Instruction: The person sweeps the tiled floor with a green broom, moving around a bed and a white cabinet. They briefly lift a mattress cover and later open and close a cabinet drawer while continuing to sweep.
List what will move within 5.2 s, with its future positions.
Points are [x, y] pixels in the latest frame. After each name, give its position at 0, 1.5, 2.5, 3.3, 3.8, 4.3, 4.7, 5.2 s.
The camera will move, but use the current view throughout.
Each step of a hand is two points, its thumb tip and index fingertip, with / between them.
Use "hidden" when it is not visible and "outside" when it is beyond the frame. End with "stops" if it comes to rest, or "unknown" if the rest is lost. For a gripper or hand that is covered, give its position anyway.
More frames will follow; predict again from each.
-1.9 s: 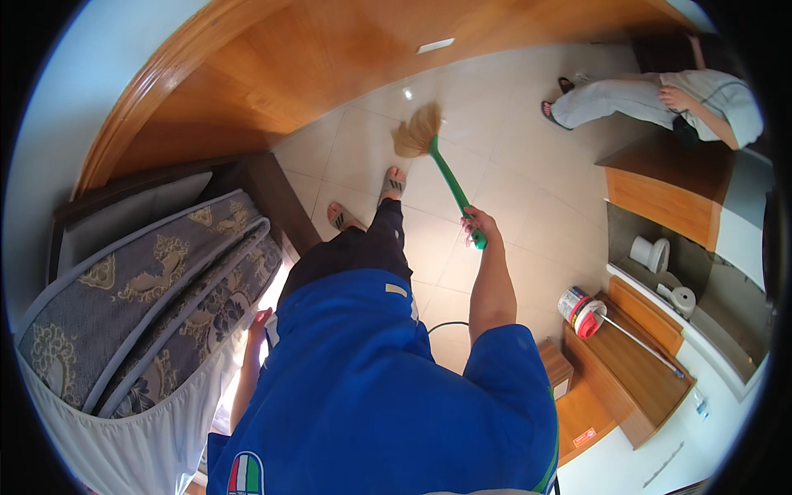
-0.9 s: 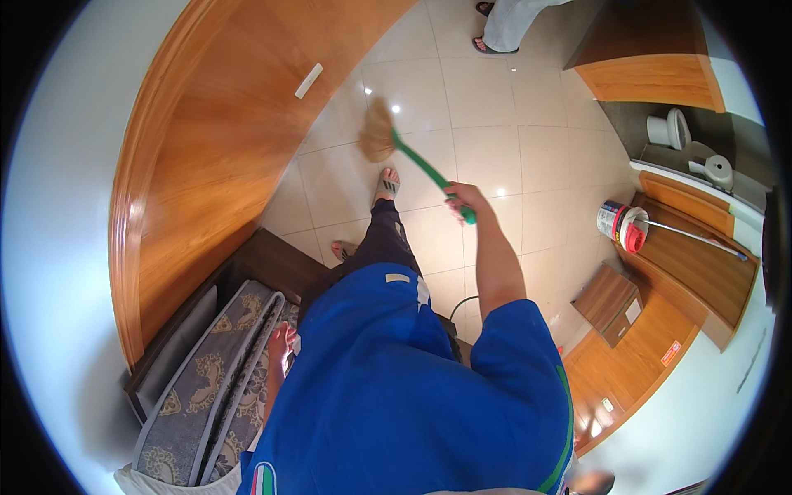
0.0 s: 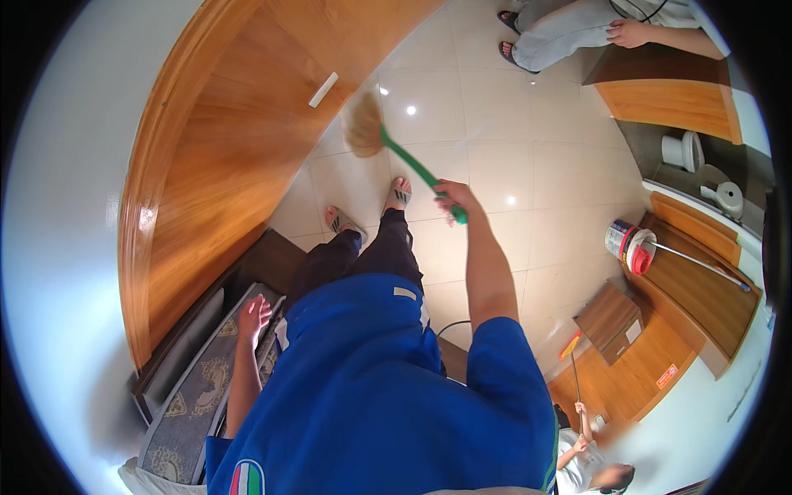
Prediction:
green-handled straw broom: [408, 158] [499, 188] [473, 200] [454, 214] [499, 211] [424, 293] [365, 276] [446, 178]
left hand: [261, 297]/[266, 301] [386, 289]/[382, 284] [509, 339]/[522, 320] [482, 305]/[485, 288] [482, 272]/[479, 259] [446, 215]/[442, 209] [412, 183]/[409, 178] [418, 182]/[418, 176]
right hand: [435, 188]/[434, 181] [510, 222]/[513, 212] [488, 226]/[485, 223] [472, 244]/[468, 235] [491, 264]/[500, 255] [380, 340]/[381, 337] [342, 267]/[339, 265] [415, 179]/[417, 177]

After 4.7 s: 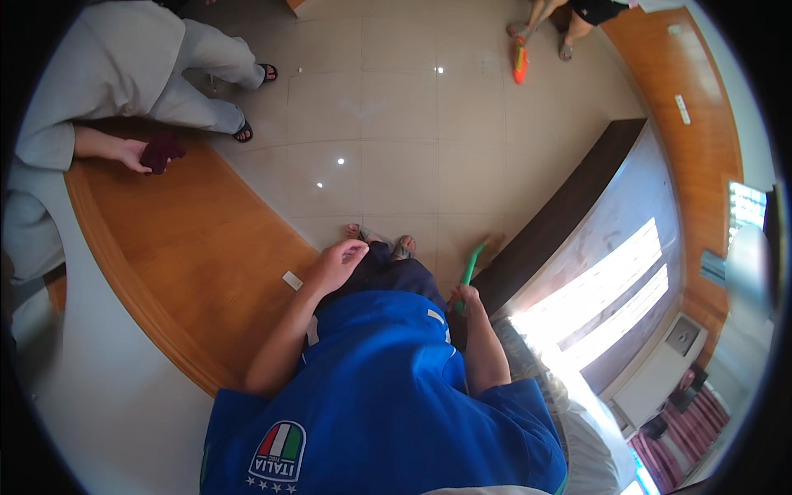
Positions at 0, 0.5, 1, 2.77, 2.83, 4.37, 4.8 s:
green-handled straw broom: [470, 266] [383, 183] [455, 253] [428, 234] [432, 239] [491, 288] [392, 222]
left hand: [363, 250]/[363, 246] [357, 254]/[355, 249] [378, 265]/[375, 259] [414, 310]/[409, 301] [419, 310]/[415, 300] [405, 304]/[402, 297] [374, 272]/[372, 261]
right hand: [456, 286]/[455, 288] [382, 213]/[382, 208] [458, 319]/[466, 301] [420, 277]/[423, 261] [428, 283]/[432, 266] [475, 319]/[475, 317] [398, 255]/[398, 254]

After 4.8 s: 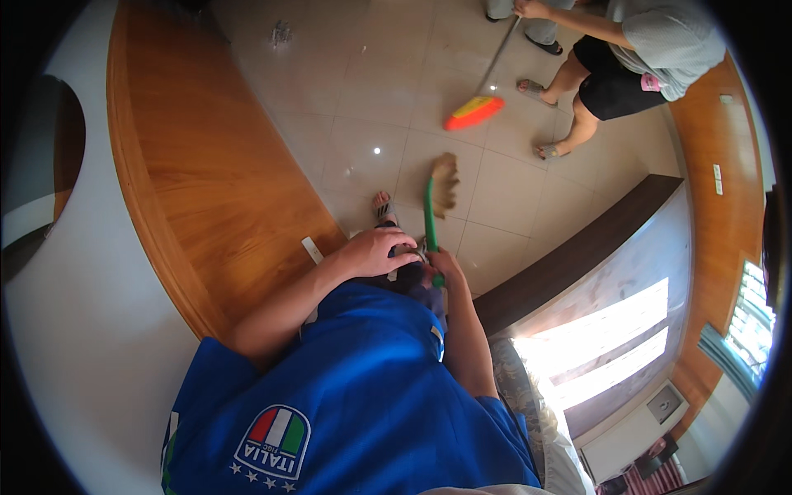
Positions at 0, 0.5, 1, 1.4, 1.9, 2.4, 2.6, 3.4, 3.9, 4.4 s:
green-handled straw broom: [429, 217] [416, 178] [429, 175] [381, 118] [472, 161] [389, 85] [429, 102] [315, 67] [308, 75] [333, 112]
left hand: [413, 259]/[412, 247] [402, 224]/[403, 213] [403, 236]/[400, 226] [390, 230]/[387, 220] [416, 203]/[412, 197] [409, 175]/[403, 169] [415, 167]/[410, 162] [285, 123]/[286, 125] [277, 78]/[279, 83] [305, 77]/[305, 85]
right hand: [427, 251]/[426, 249] [439, 241]/[440, 231] [422, 211]/[423, 210] [400, 153]/[395, 152] [470, 199]/[469, 197] [414, 109]/[405, 114] [460, 145]/[457, 139] [327, 82]/[331, 82] [366, 81]/[359, 71] [362, 76]/[361, 84]

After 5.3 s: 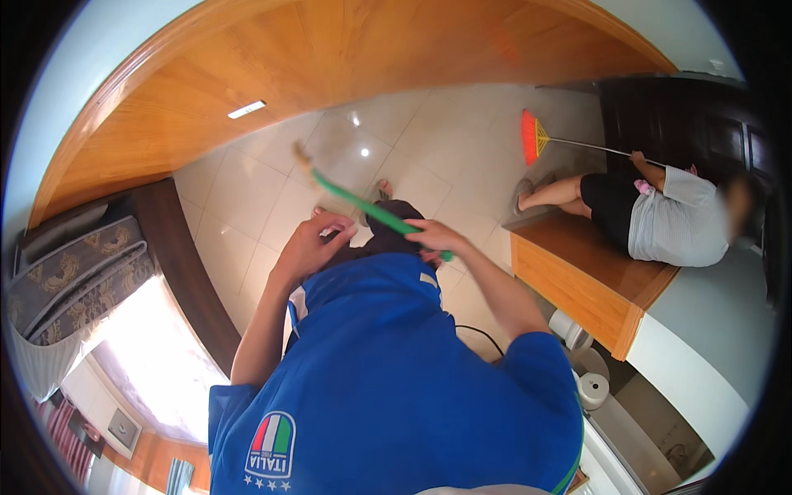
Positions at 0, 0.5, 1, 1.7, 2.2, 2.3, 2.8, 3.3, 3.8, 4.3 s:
green-handled straw broom: [364, 205] [404, 145] [529, 151] [507, 137] [553, 133] [562, 136] [568, 136] [572, 128] [566, 139] [574, 125]
left hand: [351, 233]/[349, 225] [390, 216]/[385, 209] [453, 195]/[446, 188] [513, 180]/[506, 176] [572, 166]/[564, 163] [573, 158]/[565, 156] [584, 140]/[577, 138] [573, 138]/[566, 136] [570, 133]/[562, 131] [588, 137]/[581, 135]
right hand: [410, 237]/[405, 223] [443, 163]/[439, 158] [544, 185]/[543, 181] [538, 170]/[533, 164] [576, 166]/[572, 161] [580, 170]/[577, 165] [592, 175]/[588, 169] [583, 158]/[582, 155] [594, 175]/[588, 169] [593, 153]/[590, 155]

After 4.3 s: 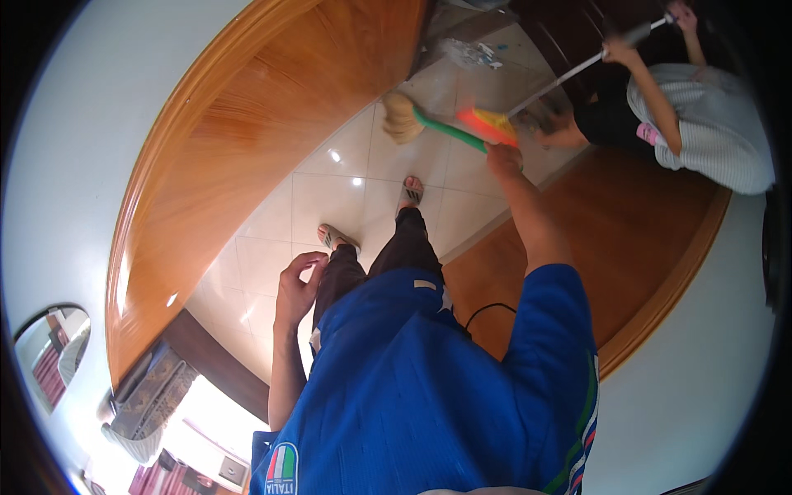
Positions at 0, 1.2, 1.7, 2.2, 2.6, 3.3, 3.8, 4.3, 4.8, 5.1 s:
green-handled straw broom: [443, 129] [445, 163] [470, 99] [452, 153] [481, 101] [475, 96] [486, 138] [501, 172] [494, 257] [499, 237]
left hand: [323, 261]/[322, 257] [329, 273]/[328, 269] [348, 256]/[348, 253] [347, 236]/[347, 232] [351, 280]/[346, 275] [351, 268]/[348, 263] [359, 300]/[354, 294] [392, 306]/[388, 298] [382, 297]/[379, 287] [377, 295]/[374, 287]
right hand: [492, 154]/[493, 155] [494, 169]/[496, 169] [512, 116]/[514, 118] [502, 153]/[501, 153] [519, 116]/[520, 115] [531, 124]/[524, 115] [534, 145]/[531, 144] [551, 209]/[552, 209] [487, 298]/[485, 309] [484, 259]/[481, 264]

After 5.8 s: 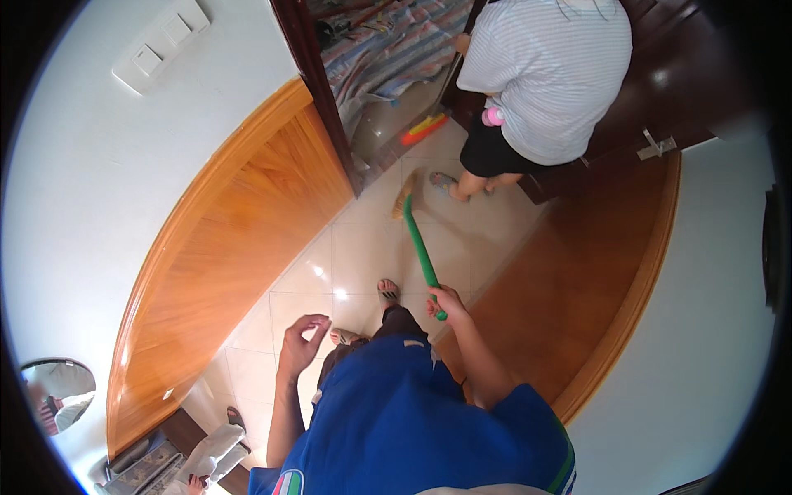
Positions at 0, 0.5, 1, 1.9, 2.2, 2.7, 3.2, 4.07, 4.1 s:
green-handled straw broom: [418, 243] [395, 255] [382, 278] [305, 366] [255, 407] [246, 345] [266, 326] [255, 383] [255, 383]
left hand: [327, 324]/[326, 320] [323, 337]/[322, 333] [321, 338]/[320, 337] [290, 386]/[291, 382] [280, 431]/[281, 427] [269, 444]/[272, 442] [227, 413]/[230, 411] outside outside
right hand: [428, 286]/[428, 292] [398, 275]/[401, 280] [400, 283]/[405, 288] [344, 348]/[335, 340] [275, 385]/[270, 378] [259, 334]/[261, 327] [279, 319]/[286, 318] [265, 362]/[267, 361] [264, 363]/[265, 361]

